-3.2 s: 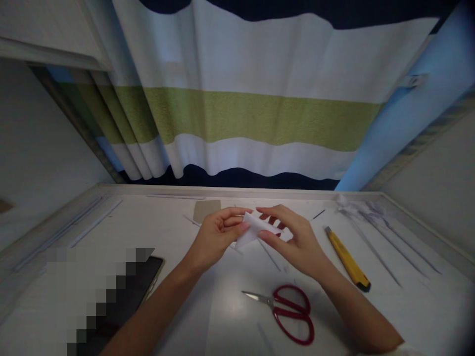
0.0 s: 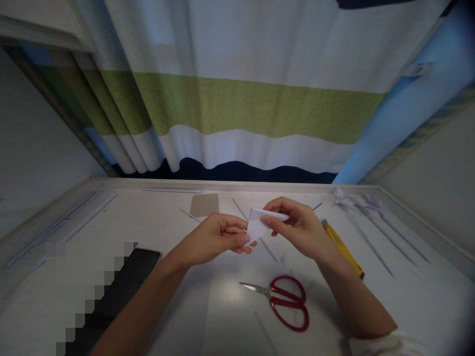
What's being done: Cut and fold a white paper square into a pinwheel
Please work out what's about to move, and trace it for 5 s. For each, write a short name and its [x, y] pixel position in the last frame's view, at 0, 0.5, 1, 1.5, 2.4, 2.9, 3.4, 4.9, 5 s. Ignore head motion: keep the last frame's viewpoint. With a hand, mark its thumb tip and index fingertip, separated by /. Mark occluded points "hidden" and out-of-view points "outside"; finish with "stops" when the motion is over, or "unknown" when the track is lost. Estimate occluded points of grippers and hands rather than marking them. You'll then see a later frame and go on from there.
white paper square: [259, 223] [259, 224] [258, 231] [260, 236] [267, 239] [269, 242] [269, 242] [272, 248] [271, 247]
left hand: [253, 242]/[255, 239] [251, 240]/[256, 241] [247, 238]/[253, 245] [245, 245]/[253, 251] [250, 247]/[266, 225] [250, 251]/[268, 226] [250, 250]/[267, 223] [253, 257]/[268, 254] [252, 259]/[268, 254]
right hand: [264, 218]/[264, 215] [263, 218]/[263, 215] [262, 223]/[257, 229] [265, 229]/[261, 234] [271, 224]/[261, 231] [271, 226]/[263, 232] [272, 224]/[264, 231] [268, 226]/[270, 235] [269, 223]/[270, 234]

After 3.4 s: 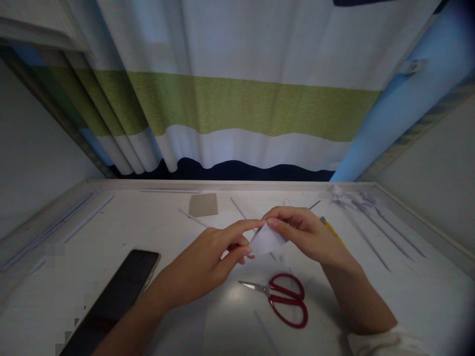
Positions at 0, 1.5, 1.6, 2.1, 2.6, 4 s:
left hand: [247, 249]/[264, 222] [251, 256]/[265, 252] [249, 257]/[266, 252] [248, 255]/[268, 238] [243, 262]/[264, 251] [260, 251]/[253, 264]
right hand: [269, 222]/[262, 229] [265, 225]/[267, 234] [266, 222]/[267, 233] [269, 234]/[268, 235] [277, 240]/[273, 236] [267, 224]/[267, 229]

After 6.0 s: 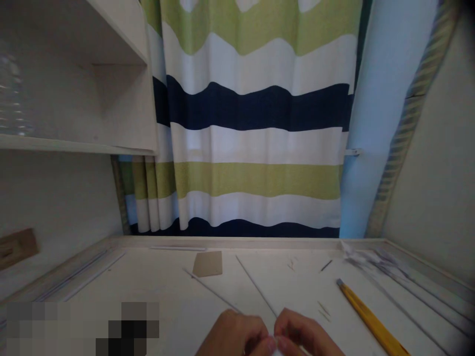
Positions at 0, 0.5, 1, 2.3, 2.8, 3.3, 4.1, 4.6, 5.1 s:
white paper square: [276, 352] outside outside outside [250, 338] [251, 341] outside outside outside

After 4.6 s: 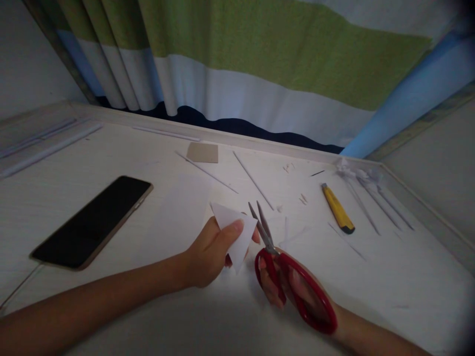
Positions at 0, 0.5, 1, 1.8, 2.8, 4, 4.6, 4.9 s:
white paper square: [236, 231] [236, 233] [237, 234] [237, 234] [235, 230] [230, 214] [235, 222] [233, 217]
red-handled scissors: [281, 269] [280, 270] [280, 269] [277, 269] [282, 241] [268, 219] [263, 221] [263, 221]
left hand: [244, 219]/[258, 240] [242, 220]/[258, 240] [243, 221]/[257, 241] [246, 223]/[257, 245] [246, 220]/[257, 225] [244, 207]/[245, 211] [246, 211]/[242, 218] [242, 208]/[239, 214]
right hand: [285, 274]/[260, 271] [290, 278]/[267, 276] [287, 276]/[264, 275] [285, 278]/[265, 279] [278, 235]/[267, 243] [273, 227]/[268, 215] [272, 228]/[266, 220] [273, 231]/[267, 219]

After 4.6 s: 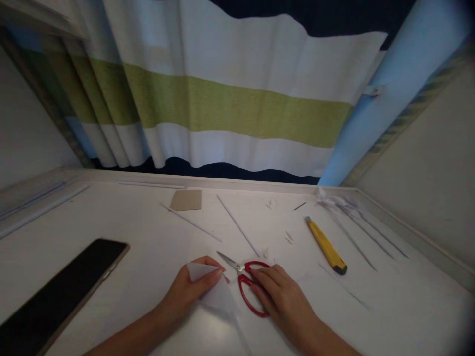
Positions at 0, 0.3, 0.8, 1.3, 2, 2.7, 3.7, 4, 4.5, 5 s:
white paper square: [212, 286] [209, 280] [205, 281] [209, 287] [216, 289] [213, 291] [222, 298] [222, 303] [223, 307] [228, 292]
left hand: [222, 271]/[220, 279] [217, 268]/[216, 275] [213, 269]/[216, 269] [214, 267]/[219, 273] [215, 266]/[225, 276] [199, 268]/[226, 273] [212, 288]/[229, 279] [211, 297]/[228, 285] [217, 289]/[231, 294] [221, 273]/[221, 290]
right hand: [254, 285]/[249, 274] [256, 289]/[249, 273] [239, 305]/[224, 299] [246, 307]/[230, 300] [249, 305]/[244, 300] [245, 305]/[241, 305] [247, 318]/[239, 292] [255, 310]/[241, 284] [251, 292]/[246, 310] [240, 304]/[240, 302]

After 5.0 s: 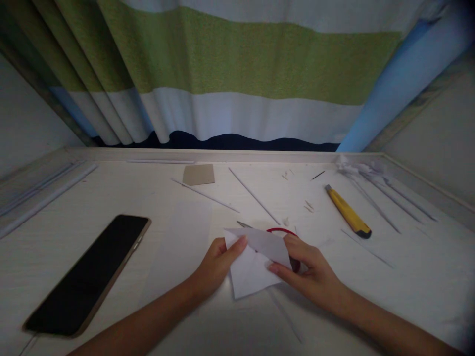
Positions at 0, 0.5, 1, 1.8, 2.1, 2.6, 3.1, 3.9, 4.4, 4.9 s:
white paper square: [257, 257] [257, 255] [254, 249] [260, 238] [260, 235] [254, 246] [251, 244] [235, 224] [223, 214] [216, 209]
red-handled scissors: [273, 234] [273, 234] [273, 234] [273, 234] [273, 234] [273, 234] [273, 234] [286, 242] [300, 255] [301, 278]
left hand: [249, 240]/[249, 256] [248, 237]/[252, 255] [242, 234]/[250, 249] [264, 270]/[263, 279] [262, 265]/[260, 279] [248, 239]/[253, 253] [253, 242]/[252, 238] [236, 225]/[233, 214] [223, 212]/[221, 200] [214, 205]/[214, 196]
right hand: [271, 268]/[270, 266] [273, 271]/[266, 270] [275, 255]/[289, 272] [279, 246]/[283, 260] [280, 245]/[286, 259] [275, 254]/[270, 253] [276, 259]/[279, 267] [283, 243]/[284, 235] [315, 255]/[283, 261] [320, 295]/[288, 277]

